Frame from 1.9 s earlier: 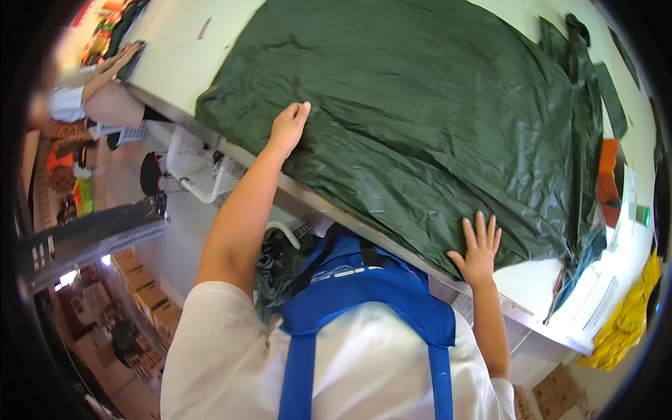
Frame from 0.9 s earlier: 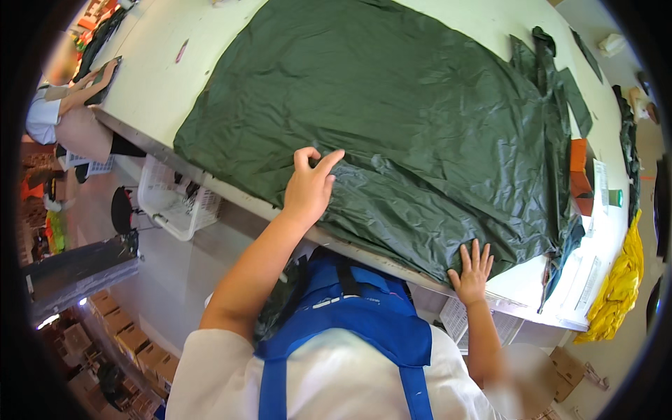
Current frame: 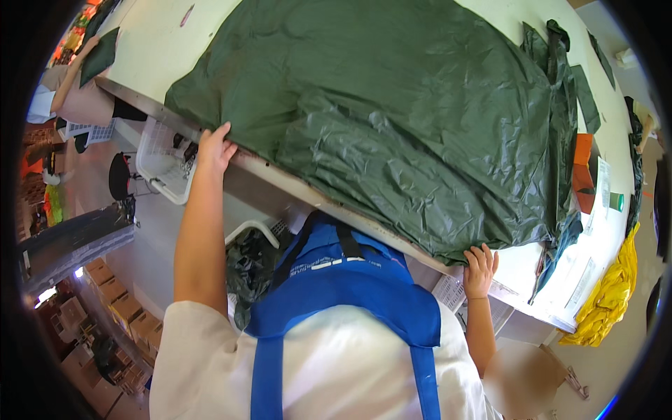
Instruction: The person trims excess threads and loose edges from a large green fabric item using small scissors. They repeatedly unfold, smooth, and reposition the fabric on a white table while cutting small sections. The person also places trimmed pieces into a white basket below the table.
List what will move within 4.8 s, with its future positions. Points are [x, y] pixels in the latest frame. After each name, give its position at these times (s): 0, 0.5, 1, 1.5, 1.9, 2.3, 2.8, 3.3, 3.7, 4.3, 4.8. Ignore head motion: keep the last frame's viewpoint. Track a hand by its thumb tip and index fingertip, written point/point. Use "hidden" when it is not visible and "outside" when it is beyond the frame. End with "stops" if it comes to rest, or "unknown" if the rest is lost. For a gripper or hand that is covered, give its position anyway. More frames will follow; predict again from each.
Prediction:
dark green raincoat: [383, 121] [405, 105] [426, 115] [409, 109] [373, 110] [362, 102] [427, 109] [443, 121] [464, 121] [449, 129] [446, 138]
left hand: [228, 125]/[222, 126] [221, 62]/[216, 63] [389, 103]/[385, 92] [401, 113]/[403, 100] [257, 127]/[249, 102] [343, 31]/[342, 14] [292, 6]/outside [515, 134]/[520, 114] [502, 135]/[499, 124] [381, 36]/[378, 29] [507, 92]/[495, 85]
right hand: [470, 266]/[468, 254] [543, 216]/[547, 210] [534, 213]/[535, 213] [506, 201]/[518, 185] [461, 196]/[473, 173] [459, 201]/[473, 181] [515, 139]/[525, 126] [566, 83]/[561, 82] [466, 85]/[457, 72] [539, 210]/[541, 200] [526, 212]/[525, 206]

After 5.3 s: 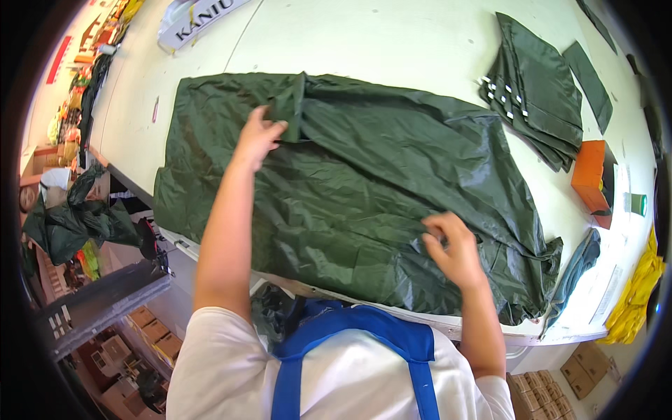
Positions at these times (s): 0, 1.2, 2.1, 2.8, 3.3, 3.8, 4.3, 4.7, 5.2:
dark green raincoat: [352, 194] [357, 201] [393, 207] [389, 210] [390, 214] [387, 221] [385, 223] [384, 221] [372, 224]
small thread snips: [532, 319] [532, 319] [539, 335] [504, 319] [498, 308] [492, 351] [460, 342] [500, 338] [456, 290]
left hand: [285, 116]/[273, 107] [389, 246]/[384, 207] [441, 265]/[447, 257] [418, 293]/[448, 287] [458, 299]/[447, 294] [459, 323]/[444, 316] [466, 334]/[450, 324] [464, 329]/[444, 322] [299, 344]/[299, 332]
right hand: [430, 238]/[431, 222] [458, 258]/[447, 224] [535, 327]/[540, 323] [479, 302]/[483, 286] [474, 300]/[469, 285] [473, 330]/[499, 304] [457, 330]/[478, 307] [475, 317]/[500, 291] [438, 282]/[441, 275]

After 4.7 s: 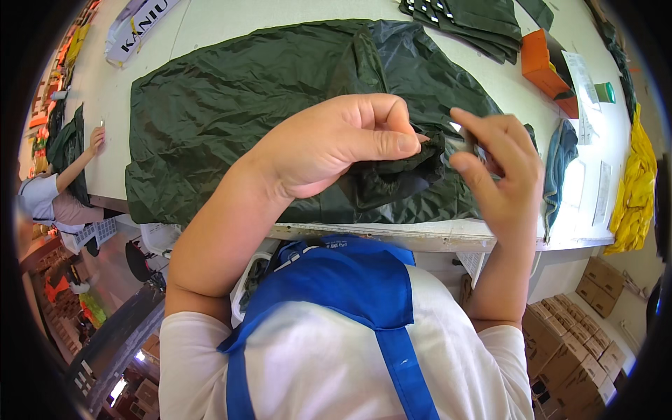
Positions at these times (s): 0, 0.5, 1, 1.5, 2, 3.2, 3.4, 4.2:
dark green raincoat: [328, 121] [318, 129] [309, 133] [307, 131] [321, 122] [289, 127] stops
small thread snips: [469, 141] [422, 165] [386, 190] [455, 140] [486, 75] [505, 91] stops
left hand: [422, 146]/[397, 150] [267, 261]/[267, 250] [318, 193]/[329, 166] [353, 205]/[361, 198] [229, 113]/[221, 82] [181, 66]/[190, 71] [214, 51]/[215, 63] [202, 71]/[201, 75]
right hand: [443, 159]/[453, 118] [403, 169]/[404, 162] [373, 219]/[370, 177] [410, 143]/[428, 149] [479, 73]/[493, 67] unknown

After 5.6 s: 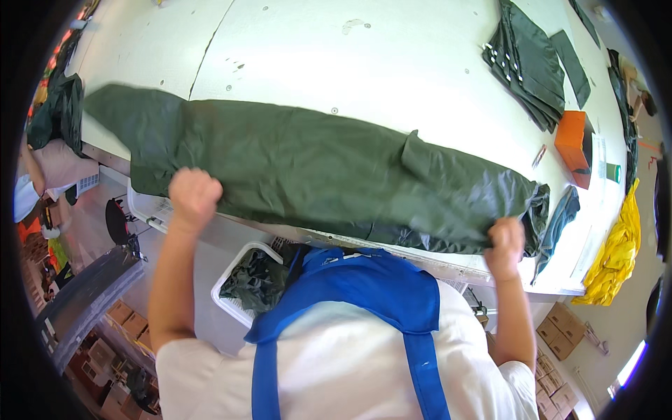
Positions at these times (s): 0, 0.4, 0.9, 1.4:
dark green raincoat: [320, 173] [360, 192] [396, 195] [381, 190]
left hand: [216, 184]/[212, 184] [304, 216]/[300, 177] [304, 207]/[307, 174] [316, 203]/[317, 170]
right hand: [495, 236]/[495, 229] [450, 246]/[451, 235] [538, 195]/[538, 188] [471, 180]/[472, 152]

